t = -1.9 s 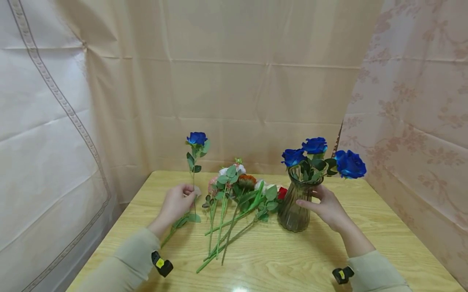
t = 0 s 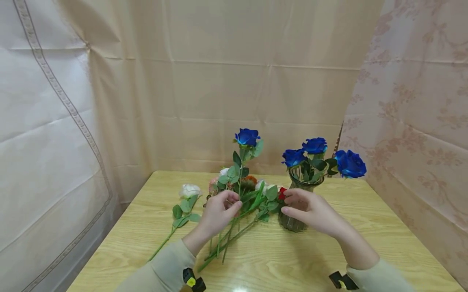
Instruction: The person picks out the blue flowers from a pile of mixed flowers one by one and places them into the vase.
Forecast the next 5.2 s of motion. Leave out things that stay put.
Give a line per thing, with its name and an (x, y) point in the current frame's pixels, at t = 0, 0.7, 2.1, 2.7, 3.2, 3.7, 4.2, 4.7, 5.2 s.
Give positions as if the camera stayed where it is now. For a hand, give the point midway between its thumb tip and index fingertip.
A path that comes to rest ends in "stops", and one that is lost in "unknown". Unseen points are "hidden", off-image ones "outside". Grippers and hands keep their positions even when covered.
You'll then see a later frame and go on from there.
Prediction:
blue rose with leafy stem: (244, 157) (255, 163) (271, 163) (294, 133) (318, 108) (319, 102) (311, 117) (304, 131) (297, 146)
left hand: (242, 202) (251, 210) (253, 207) (248, 184) (250, 167) (254, 154) (258, 159) (258, 166) (259, 176)
right hand: (283, 202) (265, 183) (265, 177) (286, 149) (307, 124) (309, 116) (304, 130) (299, 145) (295, 159)

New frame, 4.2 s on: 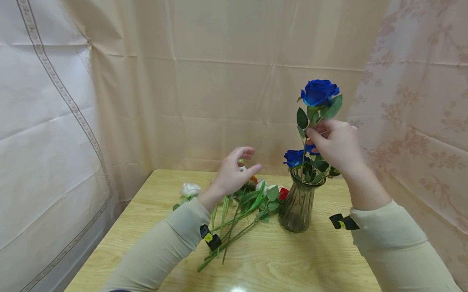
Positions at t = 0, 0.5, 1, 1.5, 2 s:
blue rose with leafy stem: (314, 118) (306, 132) (299, 147) (300, 156) hidden
left hand: (260, 159) (260, 166) (261, 177) (263, 186) unknown
right hand: (307, 130) (301, 146) (297, 160) (298, 170) unknown

